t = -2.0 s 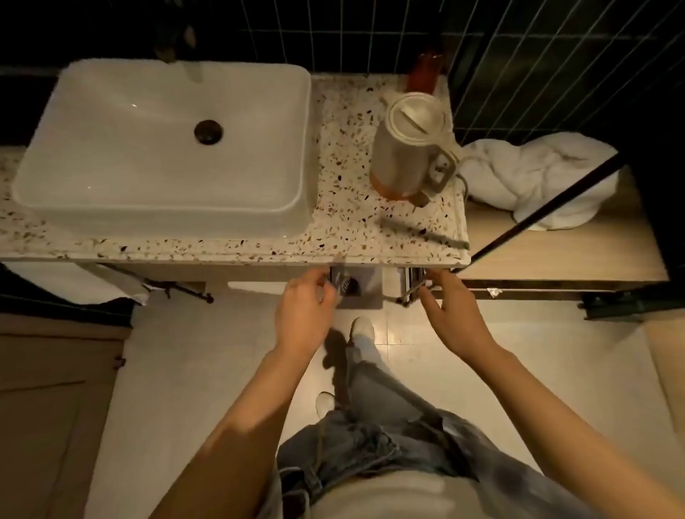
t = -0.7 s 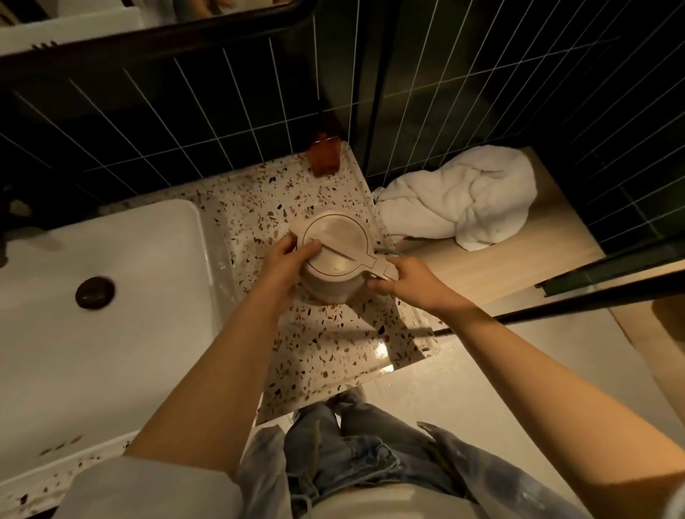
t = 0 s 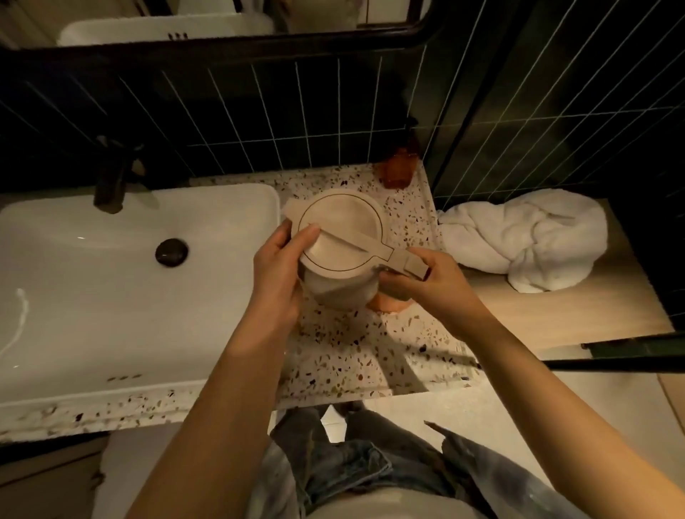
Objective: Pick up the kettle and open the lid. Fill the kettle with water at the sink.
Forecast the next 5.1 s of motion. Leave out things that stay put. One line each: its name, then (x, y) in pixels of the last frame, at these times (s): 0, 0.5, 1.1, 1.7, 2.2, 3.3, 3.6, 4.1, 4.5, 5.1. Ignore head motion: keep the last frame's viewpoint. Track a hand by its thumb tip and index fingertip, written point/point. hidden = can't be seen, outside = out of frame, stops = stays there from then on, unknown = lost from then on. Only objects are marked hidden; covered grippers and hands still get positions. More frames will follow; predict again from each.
beige electric kettle: (344, 246) (144, 268) (161, 322) (176, 323) (180, 317) (164, 306) (223, 325) (192, 318) (87, 251) (103, 256)
left hand: (318, 231)/(312, 214) (160, 250)/(166, 230) (188, 298)/(198, 272) (195, 300)/(189, 249) (197, 298)/(197, 252) (238, 366)/(264, 286) (198, 277)/(210, 238) (200, 280)/(220, 269) (96, 235)/(115, 218) (110, 229)/(120, 229)
right hand: (381, 275)/(386, 279) (225, 277)/(244, 316) (251, 345)/(263, 381) (261, 361)/(269, 392) (267, 357)/(285, 395) (278, 352)/(289, 373) (289, 351)/(294, 379) (284, 351)/(273, 383) (192, 268)/(191, 294) (173, 231)/(164, 243)

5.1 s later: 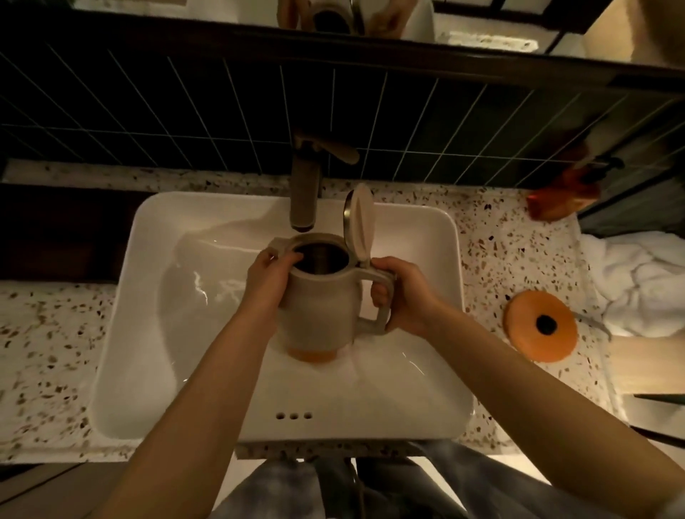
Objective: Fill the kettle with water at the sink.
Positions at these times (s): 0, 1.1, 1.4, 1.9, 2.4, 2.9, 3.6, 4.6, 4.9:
beige electric kettle: (323, 294) (312, 259) (324, 257) (323, 256) (316, 255) stops
dark metal faucet lever: (327, 148) (327, 148) (327, 148) (331, 147) (325, 133) stops
left hand: (301, 251)/(296, 246) (289, 246)/(264, 228) (305, 199)/(290, 171) (349, 168)/(351, 142) (346, 143)/(345, 117) (268, 215)/(248, 196) (279, 230)/(285, 228) stops
right hand: (374, 263)/(380, 283) (356, 244)/(357, 274) (358, 240)/(359, 267) (366, 232)/(358, 261) (362, 234)/(360, 255) (365, 239)/(366, 254) stops

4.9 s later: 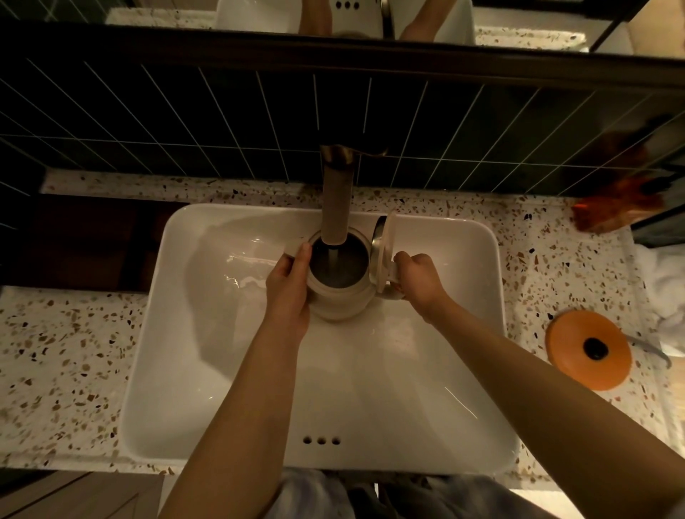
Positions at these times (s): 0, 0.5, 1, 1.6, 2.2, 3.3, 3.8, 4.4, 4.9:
beige electric kettle: (342, 272) (341, 270) (341, 271) (346, 271) (342, 271) (343, 269) (343, 270) (340, 270) (340, 306)
dark metal faucet lever: (354, 149) (354, 149) (354, 149) (354, 149) (354, 149) (357, 149) (363, 161) stops
left hand: (309, 246)/(314, 242) (305, 242)/(314, 245) (304, 234)/(311, 238) (310, 241)/(317, 242) (304, 245)/(314, 254) (344, 177)/(372, 146) (325, 184)/(340, 160) (275, 243)/(310, 245) (292, 287)/(308, 283)
right hand: (397, 257)/(396, 274) (393, 253)/(388, 272) (384, 249)/(376, 287) (385, 251)/(385, 278) (380, 250)/(387, 281) (388, 247)/(385, 272) (390, 248)/(383, 274) (392, 254)/(385, 276) (395, 290)/(391, 312)

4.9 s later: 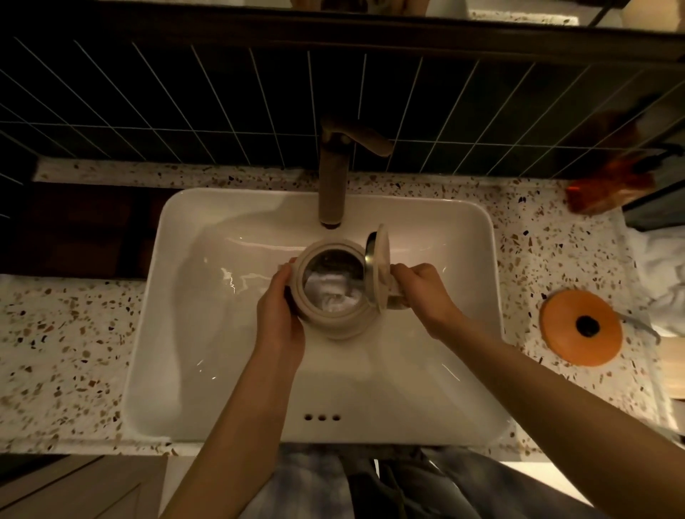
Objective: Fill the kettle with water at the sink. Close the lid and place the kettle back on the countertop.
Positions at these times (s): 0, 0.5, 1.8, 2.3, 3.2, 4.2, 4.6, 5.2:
beige electric kettle: (338, 286) (425, 343) (554, 405) (639, 451) (563, 410) outside outside (683, 333)
left hand: (290, 268)/(306, 264) (372, 306)/(391, 308) outside outside (574, 412)/(541, 323) outside outside/(676, 327) outside/(650, 301)
right hand: (392, 269)/(389, 290) (498, 327)/(502, 367) (649, 436)/(619, 453) (680, 442)/(636, 460) (678, 438)/(633, 464) outside outside outside

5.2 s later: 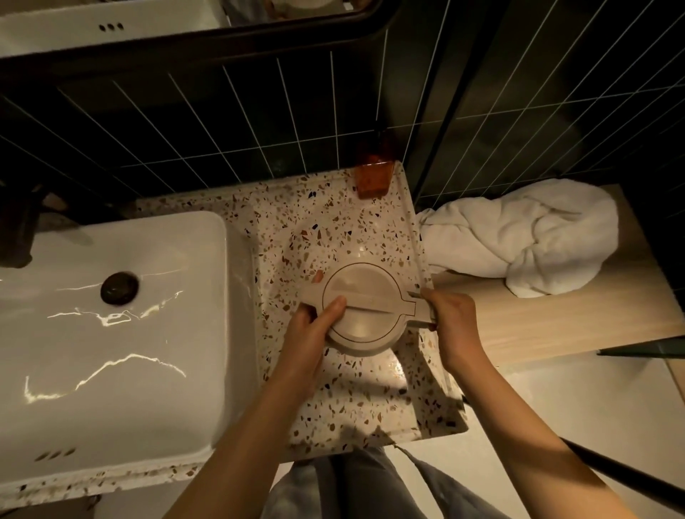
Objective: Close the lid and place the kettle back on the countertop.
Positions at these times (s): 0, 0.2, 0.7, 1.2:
right hand: (420, 287)/(421, 308) (422, 288)/(433, 313) (426, 286)/(423, 306) (447, 288)/(424, 287)

